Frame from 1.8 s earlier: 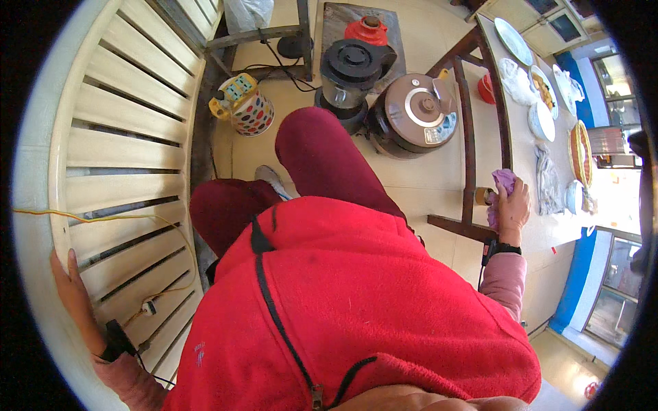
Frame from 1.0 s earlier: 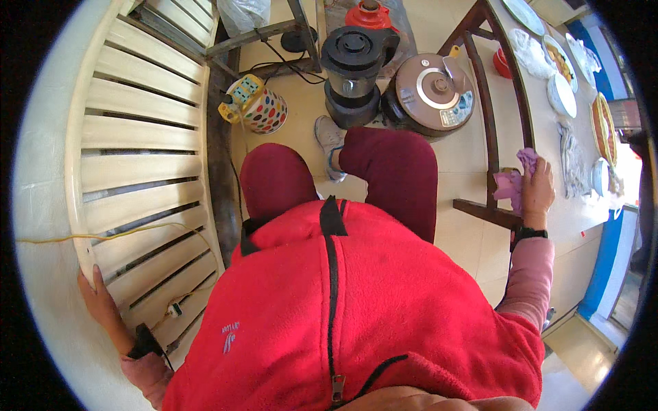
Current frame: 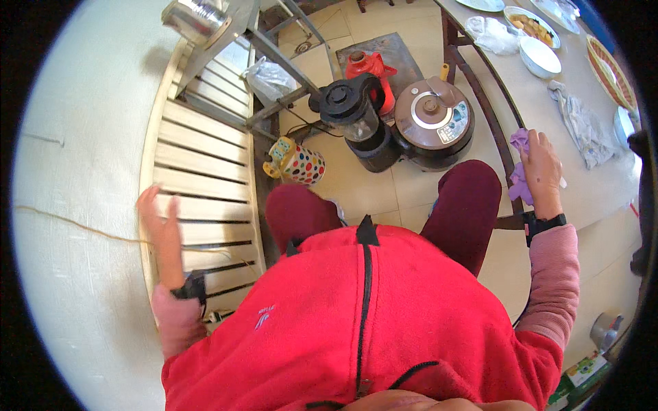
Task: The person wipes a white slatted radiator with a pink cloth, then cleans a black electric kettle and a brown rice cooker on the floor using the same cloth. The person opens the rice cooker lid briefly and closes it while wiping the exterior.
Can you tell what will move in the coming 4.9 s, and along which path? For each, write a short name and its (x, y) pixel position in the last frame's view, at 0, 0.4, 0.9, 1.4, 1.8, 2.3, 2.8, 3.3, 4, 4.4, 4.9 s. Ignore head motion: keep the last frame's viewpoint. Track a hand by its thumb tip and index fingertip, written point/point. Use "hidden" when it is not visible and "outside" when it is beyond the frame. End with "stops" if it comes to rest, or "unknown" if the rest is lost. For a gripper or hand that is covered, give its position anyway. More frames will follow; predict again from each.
pink-purple cloth: (520, 167) (522, 168) (522, 169) (521, 168) (522, 170) (522, 169) (523, 170) (523, 169) (338, 158) (350, 166) (351, 147)
black kettle-style blender with glass jug: (358, 121) (358, 121) (360, 126) (339, 145) (330, 147) (330, 147) (330, 147) (330, 147) (323, 150) stops
left hand: (175, 204)/(160, 191) (370, 119)/(355, 78) (355, 127)/(358, 90) (306, 160)/(329, 138) (334, 166)/(333, 156) (346, 151)/(347, 153) (343, 163)/(350, 160) (321, 188)/(322, 188) (319, 146)/(311, 131) stops
right hand: (526, 149)/(532, 137) (528, 152)/(534, 137) (529, 152)/(536, 141) (529, 152)/(535, 141) (530, 151)/(536, 140) (531, 150)/(536, 139) (533, 150)/(538, 138) (530, 140)/(536, 131) (339, 157)/(339, 149) (339, 144)/(343, 140) (348, 133)/(348, 128)

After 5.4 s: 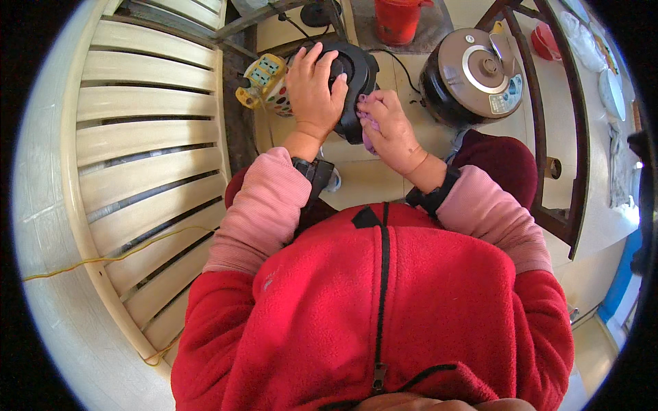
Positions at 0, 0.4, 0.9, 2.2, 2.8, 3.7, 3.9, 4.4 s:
pink-purple cloth: (367, 121) (387, 115) (377, 139) (406, 156) (289, 82) (280, 88) (286, 70) (266, 87)
black kettle-style blender with glass jug: (349, 87) (350, 87) (354, 86) (333, 91) (335, 94) (340, 96) (338, 95) (332, 89)
left hand: (342, 77)/(335, 54) (342, 77)/(335, 53) (340, 77)/(333, 53) (315, 71)/(309, 50) (284, 76)/(263, 69) (326, 64)/(325, 54) (329, 53)/(331, 46) (312, 53)/(319, 39)
right hand: (367, 122)/(364, 111) (380, 110)/(379, 85) (374, 131)/(368, 128) (396, 126)/(389, 102) (343, 60)/(354, 24) (332, 82)/(349, 39) (332, 81)/(350, 39) (343, 75)/(354, 38)

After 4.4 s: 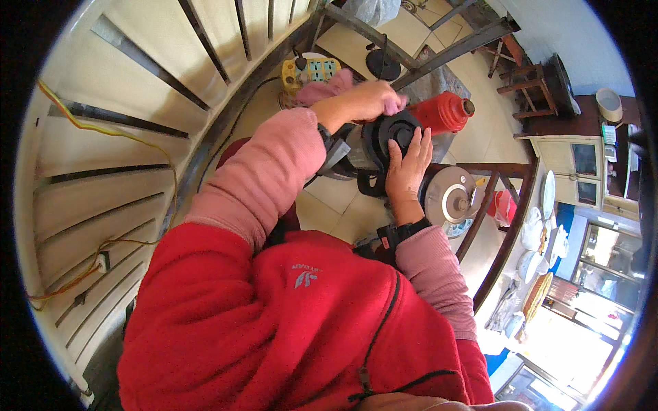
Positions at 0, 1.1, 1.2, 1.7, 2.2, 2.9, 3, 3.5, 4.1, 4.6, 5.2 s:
pink-purple cloth: (327, 90) (370, 172) (353, 191) (352, 146) (370, 160) (393, 210) (395, 215) (390, 212) (403, 174) (396, 163) (424, 150)
black kettle-style blender with glass jug: (376, 146) (370, 145) (369, 144) (391, 150) (391, 150) (391, 150) (391, 150) (391, 150) (374, 137) (379, 141) (382, 149)
left hand: (386, 108)/(397, 104) (366, 180)/(383, 169) (357, 183)/(369, 180) (373, 168)/(386, 163) (359, 167)/(376, 159) (387, 188)/(387, 175) (378, 193)/(382, 179) (393, 199)/(403, 178) (397, 119)/(389, 93) (397, 121)/(395, 97) (396, 122)/(398, 102)
right hand: (390, 143)/(419, 129) (393, 136)/(419, 124) (393, 135)/(417, 124) (387, 190)/(387, 184) (367, 187)/(379, 172) (409, 195)/(404, 193) (436, 200)/(428, 202) (414, 196)/(407, 193) (379, 182)/(393, 165) (393, 176)/(404, 159) (432, 137)/(440, 122)

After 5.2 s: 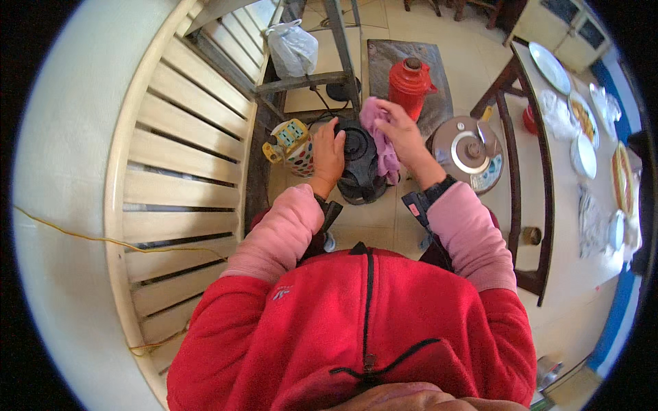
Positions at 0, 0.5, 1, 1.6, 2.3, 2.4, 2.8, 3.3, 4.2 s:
pink-purple cloth: (380, 136) (308, 147) (376, 130) (358, 117) (344, 123) (352, 122) (340, 130) (338, 151) (297, 160)
black kettle-style blender with glass jug: (357, 159) (357, 159) (358, 157) (357, 157) (352, 169) (341, 173) (355, 164) (358, 160) (351, 164)
left hand: (344, 134)/(336, 119) (342, 136)/(325, 121) (341, 133)/(329, 117) (346, 131)/(331, 117) (321, 118)/(340, 119) (331, 125)/(345, 120) (331, 138)/(321, 138) (337, 144)/(325, 130) (323, 147)/(322, 140)
right hand: (376, 121)/(375, 104) (329, 119)/(329, 121) (377, 127)/(375, 118) (359, 112)/(357, 112) (323, 159)/(316, 152) (339, 164)/(325, 156) (367, 175)/(378, 139) stops

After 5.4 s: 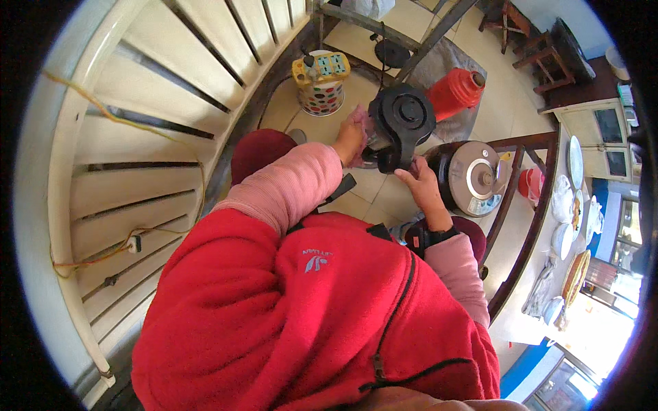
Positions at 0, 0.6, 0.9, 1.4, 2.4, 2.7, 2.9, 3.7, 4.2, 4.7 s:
pink-purple cloth: (362, 134) (366, 194) (390, 195) (408, 129) (372, 155) (356, 173) (394, 151) (396, 148) (402, 166) (400, 168)
black kettle-style blender with glass jug: (394, 125) (393, 126) (393, 126) (392, 131) (391, 137) (388, 149) (387, 145) (383, 143) (377, 148) (400, 151)
left hand: (364, 118)/(371, 120) (373, 179)/(378, 185) (379, 201)/(384, 190) (414, 116)/(421, 96) (411, 124)/(419, 106) (398, 147)/(415, 130) (399, 148)/(415, 130) (397, 143)/(416, 126) (403, 124)/(393, 89) (417, 146)/(428, 117)
right hand: (396, 172)/(407, 158) (366, 201)/(370, 179) (401, 167)/(400, 154) (395, 132)/(410, 121) (356, 153)/(362, 142) (358, 161)/(360, 154) (391, 140)/(393, 135) (385, 152)/(394, 136) (413, 155)/(409, 149) (408, 153)/(407, 154)

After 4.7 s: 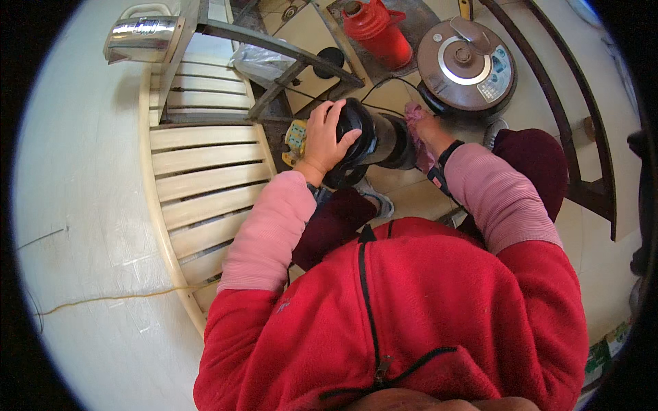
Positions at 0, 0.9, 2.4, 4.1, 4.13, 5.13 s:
pink-purple cloth: (417, 132) (393, 112) (420, 85) (396, 116) (397, 118) hidden
black kettle-style blender with glass jug: (370, 141) (357, 141) (389, 153) (379, 152) stops
left hand: (360, 132)/(343, 103) (353, 128)/(342, 104) (373, 184)/(381, 141) (367, 126)/(364, 111) (367, 126)/(364, 111) (371, 127)/(359, 106)
right hand: (408, 114)/(408, 117) (376, 121)/(372, 110) (420, 79)/(414, 73) (403, 129)/(392, 126) (403, 131)/(394, 128) (358, 110)/(352, 118)

